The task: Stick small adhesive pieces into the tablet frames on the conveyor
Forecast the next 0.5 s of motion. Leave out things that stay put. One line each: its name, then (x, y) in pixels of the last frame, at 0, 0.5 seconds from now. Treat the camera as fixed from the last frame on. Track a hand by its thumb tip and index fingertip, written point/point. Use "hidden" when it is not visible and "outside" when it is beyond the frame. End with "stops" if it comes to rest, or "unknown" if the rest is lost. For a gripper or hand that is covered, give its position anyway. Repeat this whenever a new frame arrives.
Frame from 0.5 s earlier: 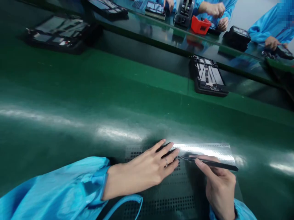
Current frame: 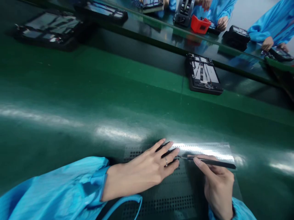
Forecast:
black tweezers: (209, 162) (233, 152)
left hand: (166, 167)/(178, 163) (158, 161)/(175, 160)
right hand: (196, 160)/(197, 158) (222, 152)/(220, 151)

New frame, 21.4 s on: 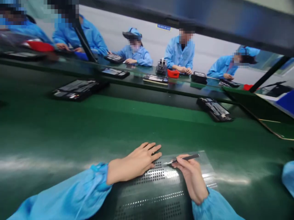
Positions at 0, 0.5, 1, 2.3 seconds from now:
black tweezers: (184, 159) (188, 167) (190, 172) (187, 167)
left hand: (152, 164)/(161, 156) (158, 171)/(165, 163) (160, 179)/(167, 166) (159, 183)/(168, 165)
right hand: (178, 158)/(178, 159) (181, 167)/(182, 166) (179, 175)/(180, 174) (178, 167)/(179, 168)

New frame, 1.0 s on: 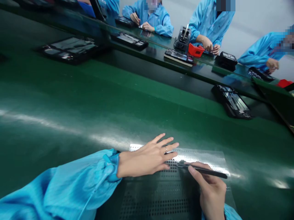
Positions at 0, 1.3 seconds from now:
right hand: (190, 170)/(190, 168) (192, 163)/(192, 163)

